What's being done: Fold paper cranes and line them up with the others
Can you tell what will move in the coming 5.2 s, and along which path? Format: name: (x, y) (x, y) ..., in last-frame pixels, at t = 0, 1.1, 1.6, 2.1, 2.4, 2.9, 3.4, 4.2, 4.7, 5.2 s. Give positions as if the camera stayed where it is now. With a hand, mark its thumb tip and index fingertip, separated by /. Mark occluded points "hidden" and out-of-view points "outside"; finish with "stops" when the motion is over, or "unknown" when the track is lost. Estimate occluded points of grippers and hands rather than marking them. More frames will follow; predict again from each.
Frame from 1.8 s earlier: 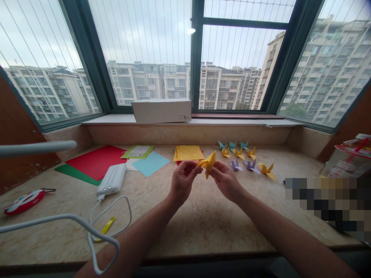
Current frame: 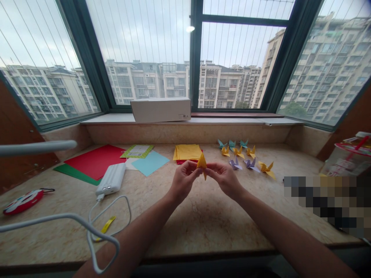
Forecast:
left hand: (204, 170)/(200, 169) (206, 172)/(202, 171) (203, 169)/(203, 165) (203, 168)/(199, 169) (205, 170)/(206, 166) (201, 166)/(203, 164) (205, 170)/(206, 164) (205, 170)/(203, 164) (201, 167)/(198, 162) (204, 171)/(196, 166)
right hand: (205, 171)/(202, 167) (208, 171)/(207, 167) (210, 169)/(206, 163) (205, 173)/(204, 160) (208, 169)/(207, 158) (208, 167)/(207, 159) (206, 169)/(205, 167) (209, 166)/(207, 166) (206, 168)/(207, 167) (202, 171)/(201, 173)

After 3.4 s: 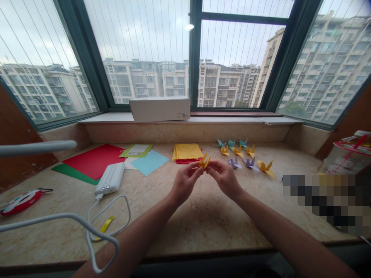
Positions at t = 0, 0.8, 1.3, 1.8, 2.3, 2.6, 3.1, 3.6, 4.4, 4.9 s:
left hand: (204, 169)/(206, 163) (204, 170)/(203, 164) (201, 166)/(197, 162) (203, 170)/(195, 165) (203, 171)/(199, 167) (204, 173)/(200, 169) (200, 167)/(196, 164) (195, 162)/(191, 160) (202, 168)/(195, 160) (197, 163)/(196, 163)
right hand: (206, 168)/(204, 166) (208, 165)/(207, 165) (206, 167)/(206, 166) (201, 171)/(200, 172) (204, 170)/(201, 169) (207, 168)/(206, 163) (209, 164)/(208, 168) (215, 158)/(215, 160) (207, 166)/(208, 164) (200, 174)/(198, 181)

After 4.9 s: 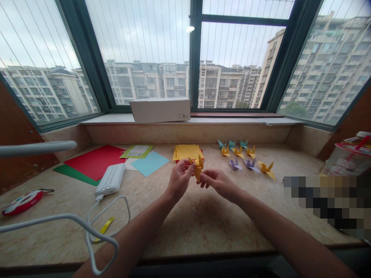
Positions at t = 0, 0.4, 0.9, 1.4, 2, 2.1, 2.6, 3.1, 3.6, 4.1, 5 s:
yellow paper crane: (198, 168) (201, 176) (199, 178) (198, 179) (197, 179) (197, 179) (196, 177) (197, 174) (197, 175) stops
left hand: (197, 164)/(196, 164) (200, 173)/(201, 174) (207, 173)/(205, 175) (206, 174)/(205, 177) (206, 173)/(206, 178) (205, 172)/(204, 179) (204, 171)/(204, 175) (205, 168)/(202, 169) (203, 168)/(203, 167) (203, 170)/(203, 168) (203, 171)/(205, 170)
right hand: (200, 176)/(198, 182) (206, 168)/(204, 162) (205, 172)/(203, 167) (206, 172)/(205, 172) (206, 172)/(206, 172) (206, 173)/(206, 173) (205, 173)/(202, 172) (204, 171)/(202, 170) (207, 168)/(204, 174) (207, 170)/(204, 174) (205, 171)/(204, 172)

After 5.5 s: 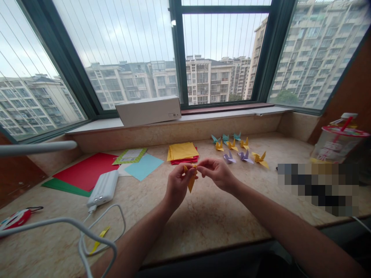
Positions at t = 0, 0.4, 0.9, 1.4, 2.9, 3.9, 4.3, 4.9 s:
yellow paper crane: (191, 177) (192, 177) (190, 177) (192, 178) (190, 177) (193, 172) (198, 178) (202, 169)
left hand: (195, 170)/(195, 170) (195, 171)/(195, 172) (194, 170)/(194, 172) (196, 170)/(196, 171) (194, 168)/(196, 170) (198, 172)/(191, 159) (204, 180)/(198, 161) (201, 174)/(201, 179)
right hand: (198, 169)/(197, 169) (198, 167)/(198, 173) (197, 171)/(197, 174) (198, 169)/(199, 171) (198, 169)/(197, 175) (204, 163)/(202, 168) (199, 167)/(197, 164) (204, 159)/(204, 157)

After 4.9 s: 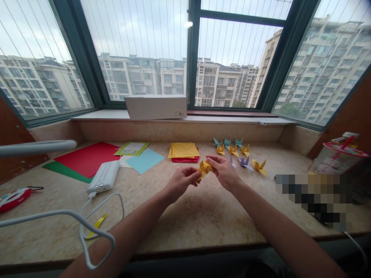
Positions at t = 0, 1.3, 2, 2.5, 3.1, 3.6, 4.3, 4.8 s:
yellow paper crane: (204, 168) (207, 164) (200, 167) (200, 179) (198, 179) (195, 180) (194, 177) (228, 144)
left hand: (203, 172)/(202, 178) (204, 171)/(201, 178) (195, 164)/(193, 169) (198, 170)/(199, 174) (199, 171)/(195, 177) (194, 165)/(192, 173) (191, 164)/(191, 163) (186, 165)/(187, 168)
right hand: (207, 159)/(206, 157) (212, 155)/(212, 153) (205, 162)/(203, 165) (200, 171)/(199, 174) (200, 171)/(198, 174) (199, 173)/(197, 176) (198, 172)/(198, 173) (235, 141)/(232, 140)

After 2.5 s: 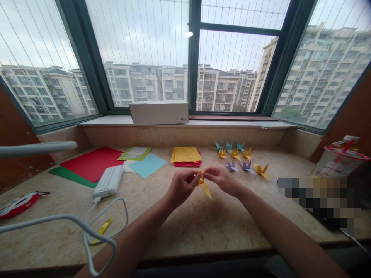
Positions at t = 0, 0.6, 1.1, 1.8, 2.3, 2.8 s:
yellow paper crane: (203, 184) (202, 183) (199, 184) (197, 181) (230, 148) (268, 152)
left hand: (202, 175)/(203, 179) (202, 175)/(199, 182) (197, 170)/(195, 178) (195, 168)/(194, 168) (190, 169)/(190, 172) (193, 173)/(194, 175)
right hand: (203, 175)/(202, 178) (203, 176)/(201, 178) (202, 177)/(200, 180) (202, 176)/(201, 177) (236, 146)/(234, 144) (266, 149)/(268, 148)

